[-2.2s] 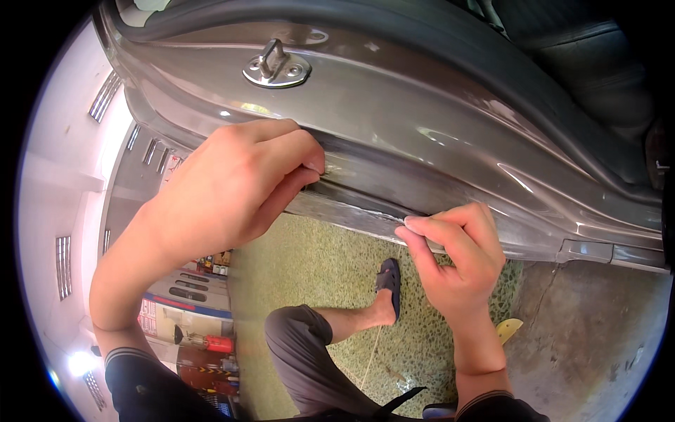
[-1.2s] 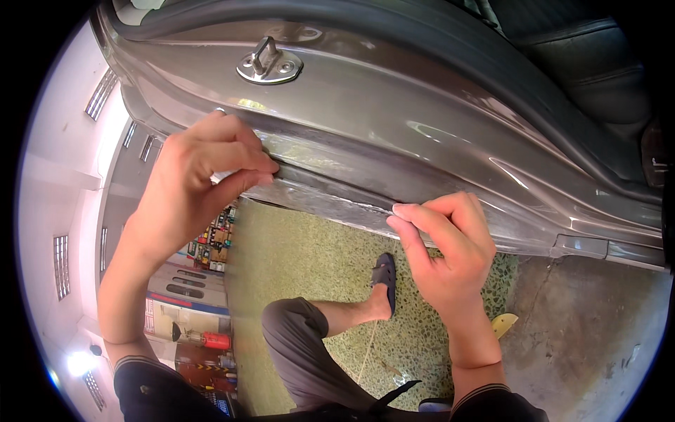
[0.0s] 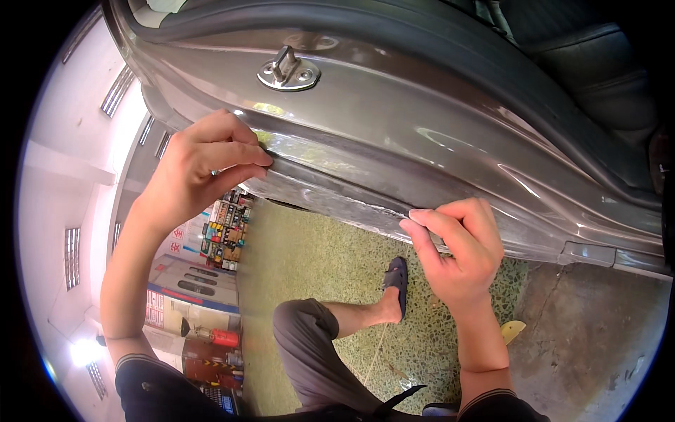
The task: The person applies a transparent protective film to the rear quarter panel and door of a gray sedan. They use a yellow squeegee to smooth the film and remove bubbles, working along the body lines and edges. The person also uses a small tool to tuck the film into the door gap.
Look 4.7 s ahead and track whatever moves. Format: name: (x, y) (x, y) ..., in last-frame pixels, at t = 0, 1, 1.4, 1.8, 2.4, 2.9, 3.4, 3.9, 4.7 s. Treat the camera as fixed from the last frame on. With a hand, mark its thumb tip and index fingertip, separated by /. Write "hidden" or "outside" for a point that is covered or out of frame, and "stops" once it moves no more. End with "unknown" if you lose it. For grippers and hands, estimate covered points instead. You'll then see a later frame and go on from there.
gray peeled piece of paint film: hidden hidden hidden hidden hidden (460, 236) (459, 231) (450, 237) (433, 240)
left hand: (255, 173)/(261, 159) (360, 222)/(383, 204) (392, 205)/(398, 199) (390, 216)/(418, 210) (404, 209)/(431, 210) (402, 206)/(431, 211) (413, 205)/(432, 207) stops
right hand: (407, 224)/(419, 217) (415, 220)/(421, 211) (436, 235)/(439, 219) (448, 239)/(458, 226) (469, 236)/(496, 236) (440, 233)/(462, 246) (446, 236)/(444, 248) (430, 234)/(458, 252) (421, 256)/(441, 254)

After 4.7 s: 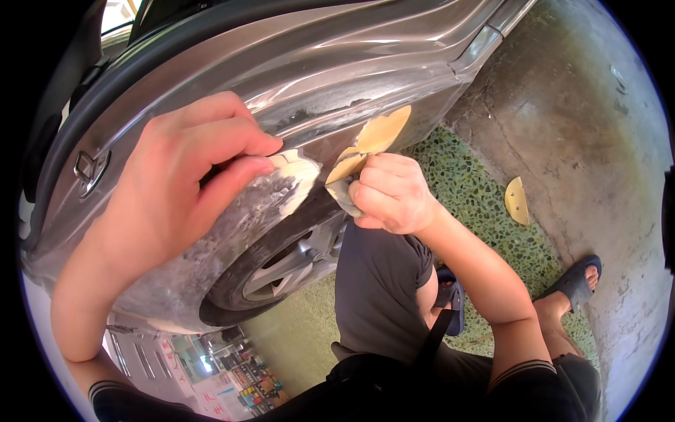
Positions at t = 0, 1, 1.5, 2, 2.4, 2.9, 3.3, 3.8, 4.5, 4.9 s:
right hand: (352, 222)/(363, 197) (336, 188)/(347, 223) (531, 120)/(520, 104) (375, 151)/(365, 128) (359, 154)/(349, 138) (322, 161)/(354, 149) (345, 145)/(356, 173) (334, 151)/(351, 170) (387, 136)/(412, 107) (374, 141)/(370, 121)

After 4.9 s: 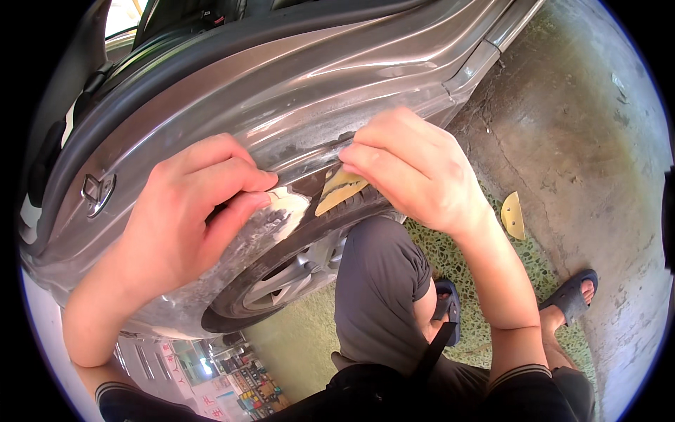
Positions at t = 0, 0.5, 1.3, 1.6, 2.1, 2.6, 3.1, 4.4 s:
right hand: (362, 171)/(357, 153) (373, 173)/(362, 149) (370, 173)/(359, 151) (362, 165)/(353, 147) (370, 177)/(355, 152) (355, 173)/(348, 151) (347, 224)/(359, 193) (378, 153)/(381, 139)

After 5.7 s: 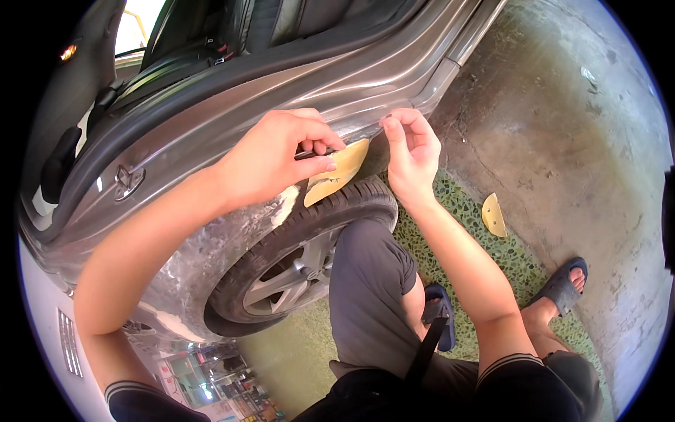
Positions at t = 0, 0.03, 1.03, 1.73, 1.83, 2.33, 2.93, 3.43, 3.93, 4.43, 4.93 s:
left hand: (328, 167)/(339, 147) (329, 165)/(337, 148) (352, 146)/(367, 138) (380, 149)/(377, 143) (381, 155)/(378, 148) (387, 275)/(398, 264) (286, 190)/(307, 158) (291, 191)/(311, 157) (293, 191)/(312, 158) (297, 192)/(313, 157) (298, 194)/(315, 159)
right hand: (385, 120)/(385, 120) (385, 120)/(385, 120) (520, 138)/(529, 137) (437, 154)/(436, 145) (413, 178)/(409, 166) (373, 150)/(372, 163) (373, 142)/(368, 136) (369, 145)/(376, 139) (380, 148)/(379, 132) (375, 141)/(378, 136) (371, 147)/(377, 138)

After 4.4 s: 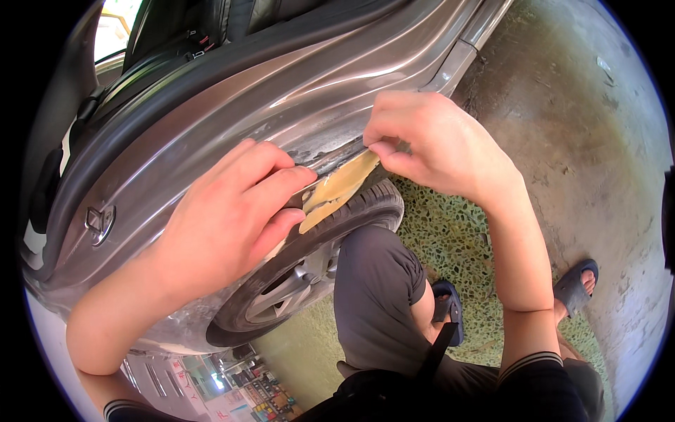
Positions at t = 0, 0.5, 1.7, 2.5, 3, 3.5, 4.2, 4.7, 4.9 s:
left hand: (290, 220)/(306, 178) (291, 222)/(309, 180) (286, 214)/(307, 178) (284, 198)/(309, 176) (280, 194)/(303, 175) (281, 191)/(304, 173) stops
right hand: (384, 148)/(387, 141) (378, 152)/(385, 141) (401, 149)/(408, 144) (411, 193)/(412, 194) (386, 184)/(385, 171) (367, 192)/(360, 179) (317, 228)/(316, 222) (309, 235)/(308, 222) (308, 240)/(305, 229)

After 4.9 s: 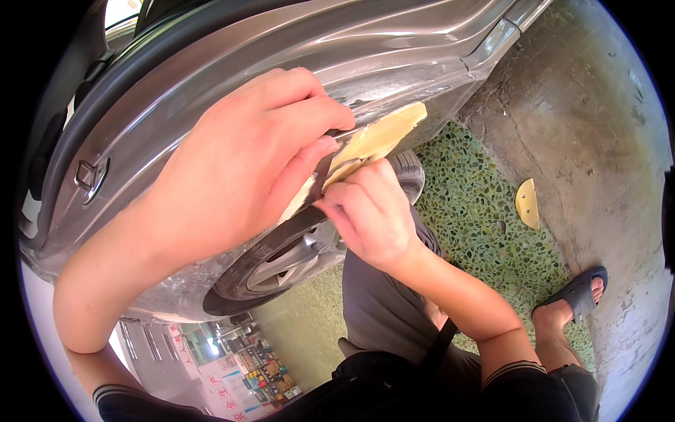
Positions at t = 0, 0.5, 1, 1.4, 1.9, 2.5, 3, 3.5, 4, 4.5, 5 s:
left hand: (312, 143)/(342, 122) (313, 141)/(342, 121) (314, 140)/(344, 121) (283, 139)/(342, 120) (288, 133)/(342, 118) (292, 132)/(339, 120) (297, 127)/(342, 119) (300, 127)/(342, 118) (287, 141)/(344, 122) (298, 195)/(320, 176) (302, 185)/(325, 176)
right hand: (326, 205)/(327, 192) (317, 208)/(331, 196) (315, 219)/(331, 196) (308, 228)/(326, 182) (332, 192)/(335, 177) (313, 182)/(310, 186) (348, 190)/(345, 165) (358, 192)/(345, 171) (355, 163)/(365, 149) (387, 182)/(379, 154) (362, 188)/(361, 158)

